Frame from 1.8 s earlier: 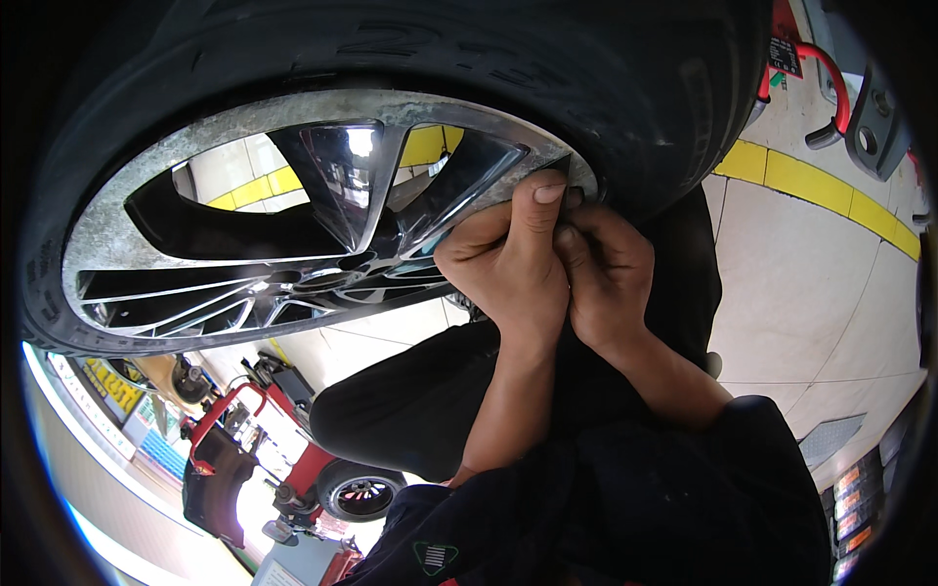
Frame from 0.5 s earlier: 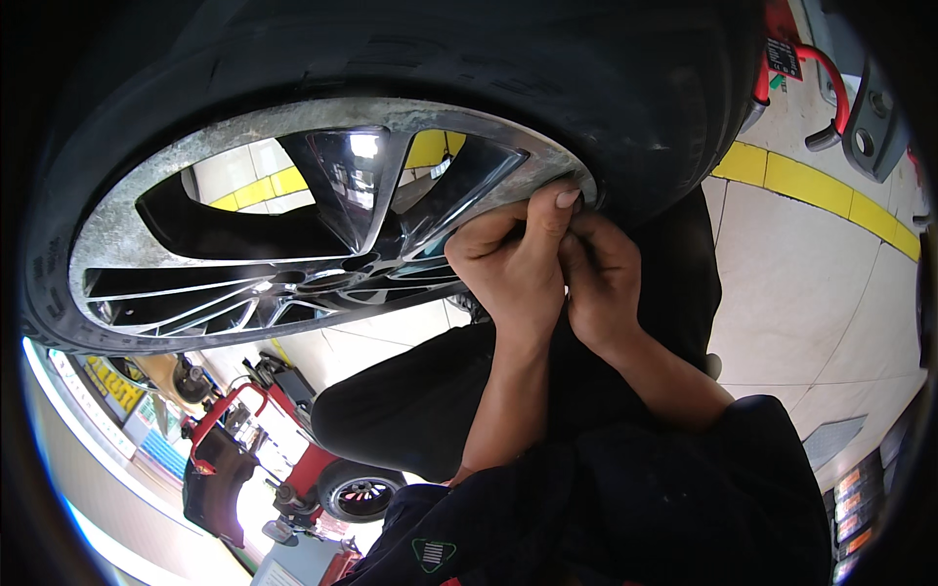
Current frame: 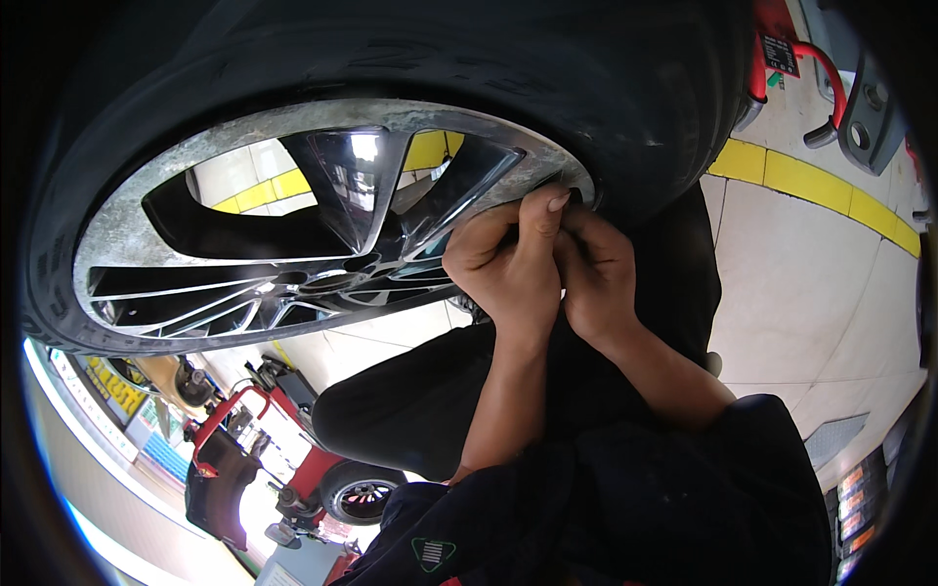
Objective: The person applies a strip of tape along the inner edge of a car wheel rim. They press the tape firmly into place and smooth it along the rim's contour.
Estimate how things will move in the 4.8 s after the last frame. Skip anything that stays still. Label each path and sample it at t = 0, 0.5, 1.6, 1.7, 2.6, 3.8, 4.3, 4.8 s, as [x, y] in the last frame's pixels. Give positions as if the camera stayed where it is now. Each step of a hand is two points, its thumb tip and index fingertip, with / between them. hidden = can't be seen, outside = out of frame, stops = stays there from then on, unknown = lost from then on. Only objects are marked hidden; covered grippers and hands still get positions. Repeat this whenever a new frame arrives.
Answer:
dark flat scraper blade: [573, 196] [556, 193] [567, 194] [570, 198] [554, 203] [577, 204] [575, 202] [525, 215]
left hand: [552, 185]/[552, 215] [525, 195]/[544, 219] [554, 197]/[550, 203] [556, 200]/[549, 204] [542, 210]/[526, 208] [571, 203]/[552, 220] [557, 200]/[545, 224] [523, 216]/[510, 224]
right hand: [549, 237]/[538, 234] [547, 237]/[536, 235] [550, 234]/[538, 230] [549, 236]/[539, 235] [543, 237]/[537, 248] [563, 237]/[553, 244] [571, 236]/[563, 239] [563, 232]/[557, 236]

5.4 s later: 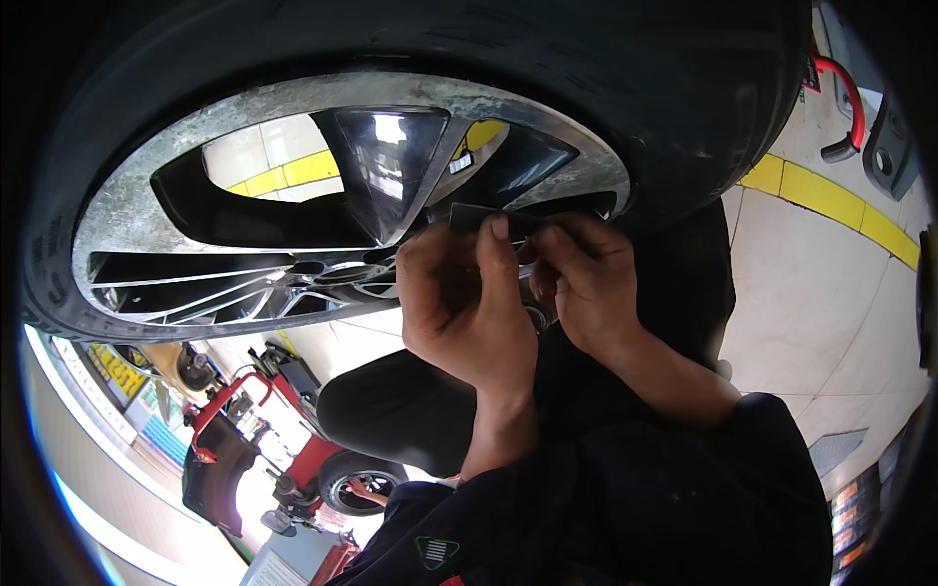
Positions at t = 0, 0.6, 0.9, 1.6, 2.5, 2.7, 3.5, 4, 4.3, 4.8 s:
dark flat scraper blade: [495, 221] [503, 213] [510, 209] [614, 215] [594, 203] [577, 203] [600, 203] [591, 199] [582, 198] [645, 227]
left hand: [489, 228]/[463, 231] [501, 218]/[480, 211] [508, 215]/[486, 211] [589, 253]/[578, 214] [550, 196]/[560, 212] [543, 202]/[554, 232] [561, 191]/[575, 229] [555, 186]/[577, 236] [559, 199]/[568, 209] [555, 250]/[552, 237]
right hand: [541, 233]/[528, 239] [549, 223]/[531, 231] [557, 221]/[535, 236] [625, 250]/[622, 235] [602, 222]/[603, 216] [594, 220]/[595, 214] [603, 230]/[601, 225] [586, 221]/[586, 218] [583, 224]/[585, 219] [630, 247]/[619, 242]

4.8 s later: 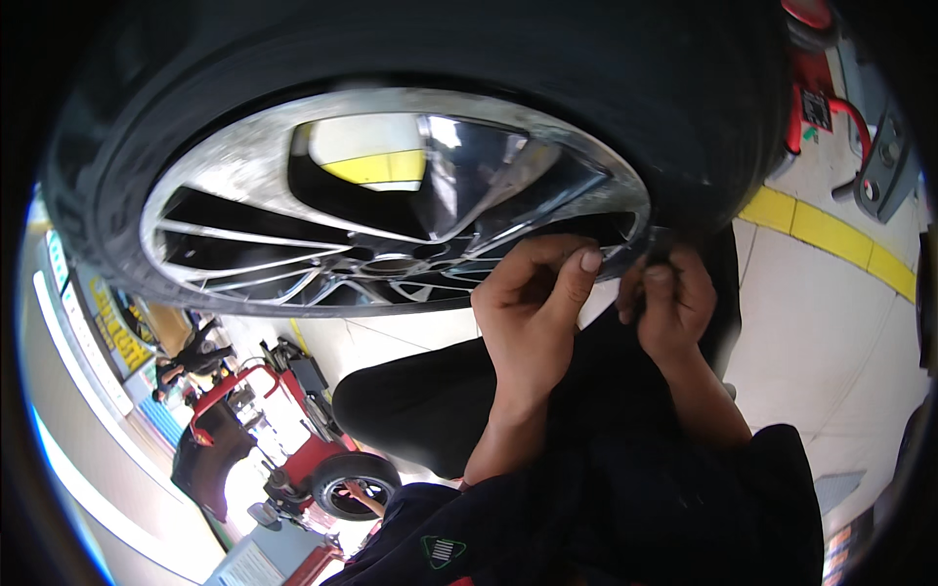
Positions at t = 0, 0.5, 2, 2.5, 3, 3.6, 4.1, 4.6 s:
dark flat scraper blade: [660, 246] [664, 226] [394, 96] [425, 97] [428, 93] [408, 99] [395, 114] [410, 98]
alloy car wheel with tire: [425, 173] [425, 173] [374, 147] [371, 148] [368, 147] [362, 148] [356, 144] [350, 146]
left hand: [584, 257]/[582, 246] [342, 254]/[377, 239] [385, 102]/[426, 119] [376, 108]/[428, 130] [372, 104]/[431, 130] [384, 115]/[428, 118] [393, 98]/[435, 110] [389, 102]/[442, 124]
right hand: [646, 263]/[637, 258] [626, 254]/[645, 230] [606, 141]/[436, 72] [622, 150]/[468, 73] [610, 150]/[477, 83] [612, 140]/[453, 72] [609, 146]/[453, 88] [597, 146]/[461, 82]

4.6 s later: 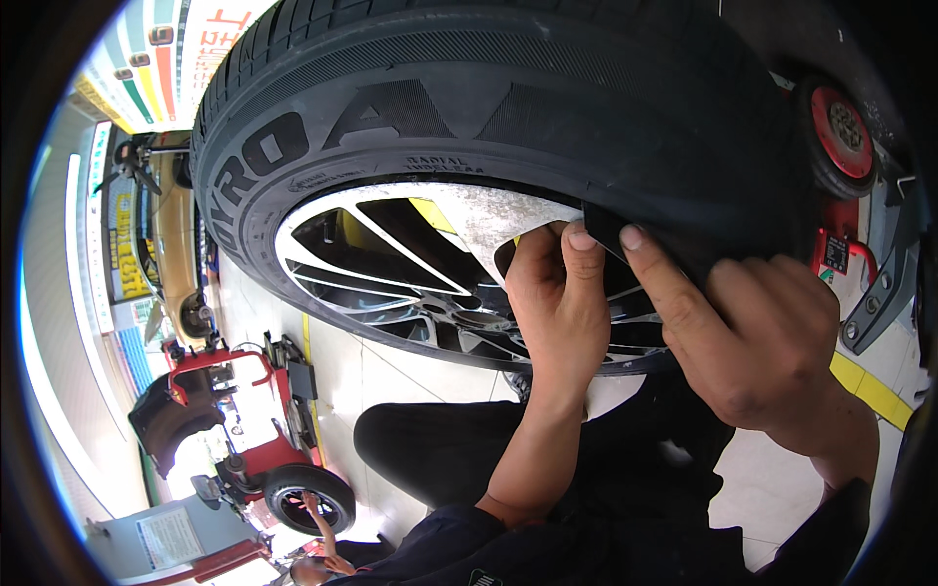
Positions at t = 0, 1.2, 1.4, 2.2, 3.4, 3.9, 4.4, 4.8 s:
dark flat scraper blade: [605, 229] [578, 219] [589, 232] [613, 251] [578, 231] [582, 227] [584, 230] [576, 232]
alloy car wheel with tire: [497, 214] [497, 214] [496, 212] [475, 213] stops
left hand: [579, 216]/[591, 238] [576, 221]/[589, 238] [582, 222]/[590, 232] [533, 252]/[416, 224] [576, 221]/[503, 196] [579, 232]/[509, 193] [583, 237]/[510, 192] [571, 239]/[497, 188]
right hand: [692, 296]/[650, 244] [661, 292]/[625, 235] [674, 289]/[640, 234] [657, 317]/[636, 239] [575, 260]/[579, 241] [585, 274]/[587, 251] [585, 277]/[588, 254] [579, 277]/[579, 257]

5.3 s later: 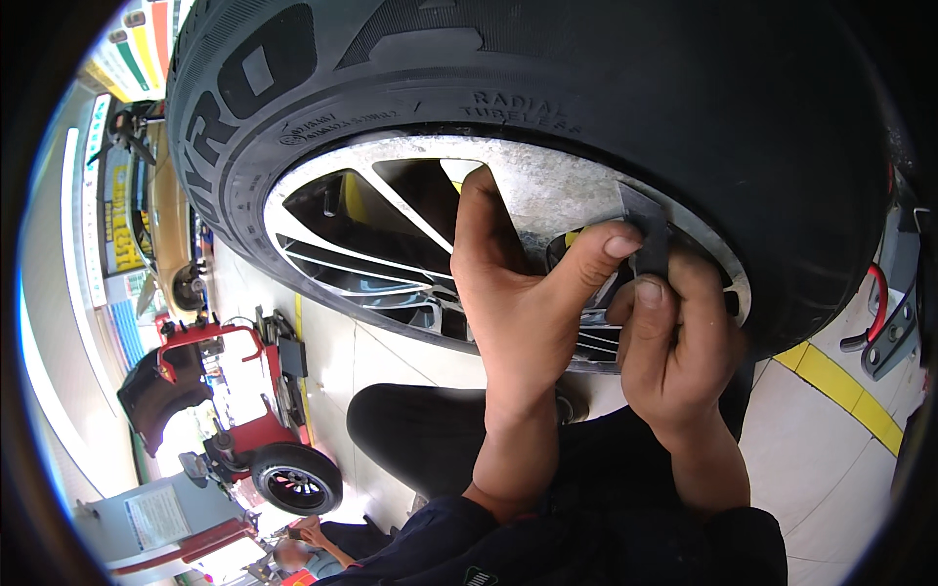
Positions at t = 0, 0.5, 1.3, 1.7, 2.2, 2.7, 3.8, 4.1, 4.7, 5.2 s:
dark flat scraper blade: [648, 227] [586, 247] [562, 217] [577, 215] [591, 214] [619, 221] [565, 234] [553, 252] [563, 262] [666, 207]
alloy car wheel with tire: [523, 192] [518, 191] [507, 185] [516, 187] [492, 170] [489, 170] [469, 210] [468, 212] [464, 216] [493, 242]
left hand: [633, 232]/[545, 173] [565, 264]/[511, 170] [543, 218]/[512, 174] [570, 212]/[523, 171] [596, 221]/[535, 172] [626, 229]/[545, 177] [581, 249]/[537, 183] [570, 260]/[525, 189] [573, 288]/[527, 195] [606, 246]/[572, 192]
right hand: [634, 282]/[641, 254] [624, 305]/[626, 243] [599, 270]/[584, 273] [627, 260]/[595, 267] [632, 266]/[606, 268] [646, 272]/[618, 275] [627, 260]/[614, 266] [617, 268]/[613, 277] [623, 308]/[615, 266] [657, 267]/[680, 200]

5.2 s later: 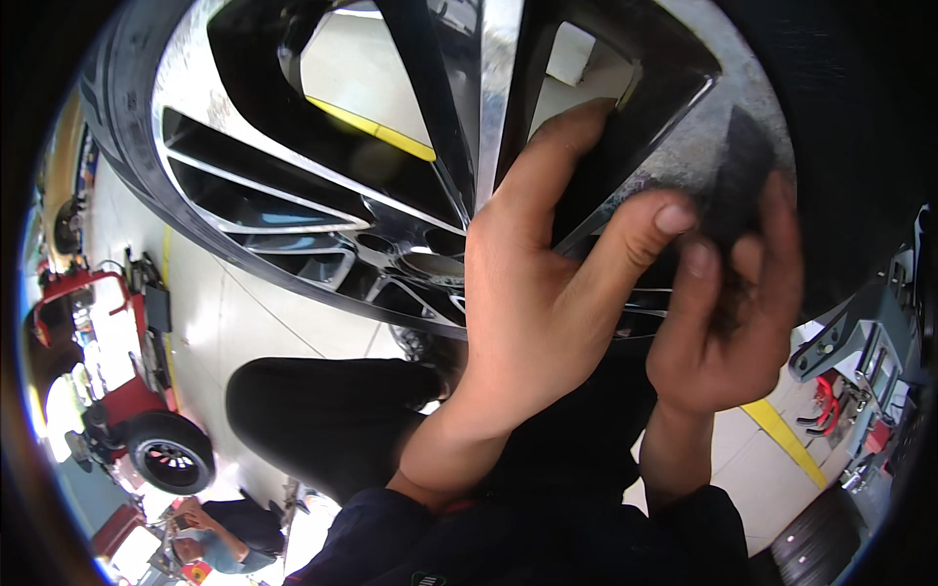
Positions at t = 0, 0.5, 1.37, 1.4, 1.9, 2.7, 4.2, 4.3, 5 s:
dark flat scraper blade: [737, 176] [732, 192] [757, 182] [757, 182] [731, 138] [727, 165] [703, 138] [706, 152] [701, 159]
alloy car wheel with tire: [484, 154] [468, 161] [485, 161] [485, 161] [488, 163] [480, 163] [472, 164] stops
left hand: [672, 195]/[609, 121] [695, 203]/[622, 128] [697, 219]/[623, 123] [696, 220]/[623, 122] [681, 208]/[620, 119] [681, 217]/[617, 125] [674, 204]/[615, 124] [679, 206]/[623, 125] [650, 216]/[582, 126]
right hand: [696, 237]/[765, 176] [695, 246]/[727, 203] [708, 247]/[747, 200] [708, 246]/[747, 199] [706, 233]/[740, 151] [710, 241]/[736, 172] [692, 227]/[713, 158] [693, 229]/[712, 164] [695, 245]/[709, 182]

